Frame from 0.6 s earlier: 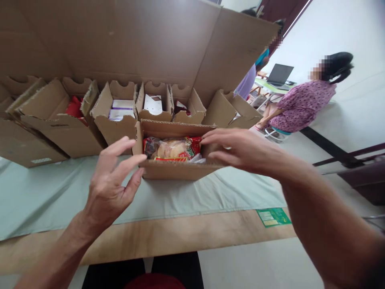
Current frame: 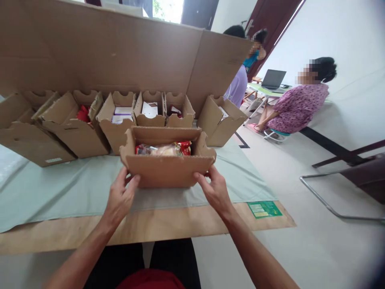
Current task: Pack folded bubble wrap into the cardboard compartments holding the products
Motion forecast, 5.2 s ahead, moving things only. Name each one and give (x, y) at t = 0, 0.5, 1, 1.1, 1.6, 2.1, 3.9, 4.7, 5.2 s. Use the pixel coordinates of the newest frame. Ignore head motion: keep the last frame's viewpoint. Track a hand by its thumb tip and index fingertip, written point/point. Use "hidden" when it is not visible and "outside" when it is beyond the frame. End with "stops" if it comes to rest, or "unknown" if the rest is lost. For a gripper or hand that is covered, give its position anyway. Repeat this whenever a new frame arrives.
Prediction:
cardboard compartment with red and yellow snack bag: (167, 159) (192, 163) (227, 174) (223, 169) (213, 154) (215, 150) (205, 113) stops
cardboard compartment with dark red pouch: (179, 112) (179, 112) (179, 112) (179, 112) (179, 112) (179, 112) (216, 181) (160, 152) (155, 150)
left hand: (138, 174)/(137, 167) (137, 187)/(138, 176) (189, 160)/(192, 146) (192, 158)/(193, 143) (190, 190)/(192, 175) (198, 176)/(197, 153) (151, 195)/(145, 173) (140, 186)/(126, 162) outside
right hand: (194, 170)/(194, 166) (216, 184)/(220, 186) (233, 216)/(247, 204) (223, 218)/(240, 201) (198, 201)/(205, 181) (214, 188)/(220, 175) (263, 210)/(275, 190) (180, 169)/(185, 161) unknown

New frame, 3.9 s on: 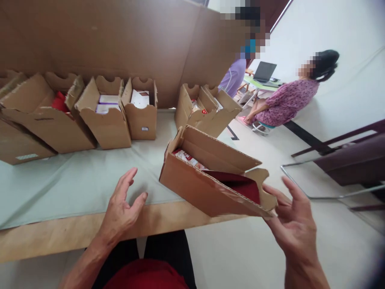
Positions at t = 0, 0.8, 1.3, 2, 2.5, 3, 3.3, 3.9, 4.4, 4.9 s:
cardboard compartment with dark red pouch: (212, 177) (155, 146) (147, 145) stops
bubble wrap sheet: hidden hidden hidden (23, 224) (124, 211) (129, 223) (147, 207) (143, 209) (142, 215) (142, 208)
left hand: (144, 192)/(137, 170) (133, 184)/(115, 158) outside (77, 220)/(80, 224) (121, 231)/(126, 225) (120, 241)/(127, 241) (128, 229)/(136, 224) (137, 235)/(140, 210) (98, 266)/(117, 235) (101, 238)/(109, 220)
right hand: (256, 203)/(268, 183) (175, 164)/(179, 156) unknown

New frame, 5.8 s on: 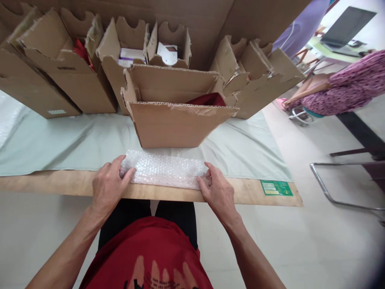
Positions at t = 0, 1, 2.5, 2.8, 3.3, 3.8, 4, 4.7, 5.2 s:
bubble wrap sheet: (165, 169) (160, 176) (118, 175) (118, 160) (123, 155) (124, 155) (124, 154) (124, 155) (124, 165)
left hand: (131, 166)/(125, 157) (132, 176)/(131, 169) (110, 196)/(121, 184) (108, 177)/(114, 175) (109, 168)/(108, 160) (109, 163)/(108, 153) (110, 162)/(109, 152) (110, 175)/(120, 168) (109, 184)/(116, 181)
right hand: (203, 176)/(204, 165) (191, 179)/(191, 180) (140, 199)/(137, 188) (137, 180)/(141, 154) (132, 165)/(134, 147) (133, 161)/(138, 142) (135, 160)/(138, 143) (136, 159)/(135, 144) (138, 181)/(125, 178)

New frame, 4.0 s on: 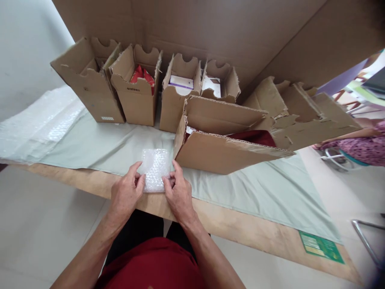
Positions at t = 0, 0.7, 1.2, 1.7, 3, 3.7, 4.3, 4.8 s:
bubble wrap sheet: (156, 169) (156, 170) (157, 181) (158, 183) (175, 207) outside (236, 149) (223, 150)
left hand: (142, 175)/(141, 164) (140, 188)/(150, 183) (142, 199)/(149, 198) (147, 180)/(146, 175) (172, 208)/(177, 197) (206, 147)/(216, 146) (196, 163)/(212, 165) (196, 163)/(209, 165)
right hand: (166, 178)/(169, 161) (166, 176)/(167, 161) (166, 201)/(154, 195) (168, 183)/(168, 171) (177, 217)/(178, 189) outside (254, 143)/(249, 151) (233, 150)/(221, 144)

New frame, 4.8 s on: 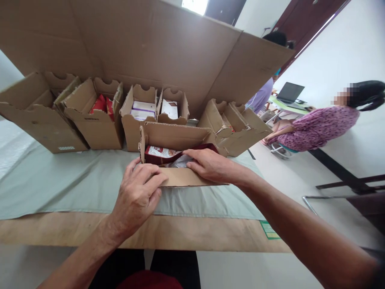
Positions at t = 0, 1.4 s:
bubble wrap sheet: (182, 162) (191, 157)
left hand: (155, 180)/(167, 180) (160, 168)/(149, 151)
right hand: (189, 162)/(180, 157) (208, 171)/(205, 152)

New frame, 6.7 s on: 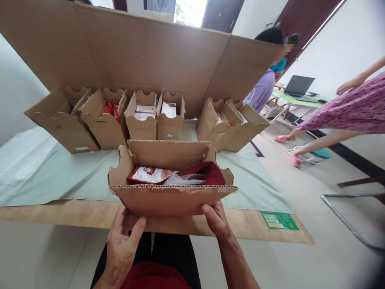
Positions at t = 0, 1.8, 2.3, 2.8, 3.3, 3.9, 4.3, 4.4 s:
cardboard compartment with dark red pouch: (171, 181) (223, 188) (215, 152) (214, 142) (204, 127) (201, 114) stops
cardboard compartment with white carton: (170, 116) (170, 116) (170, 116) (170, 116) (170, 116) (170, 116) (173, 127) (177, 143)
left hand: (139, 212)/(128, 201) (178, 185)/(172, 168) unknown

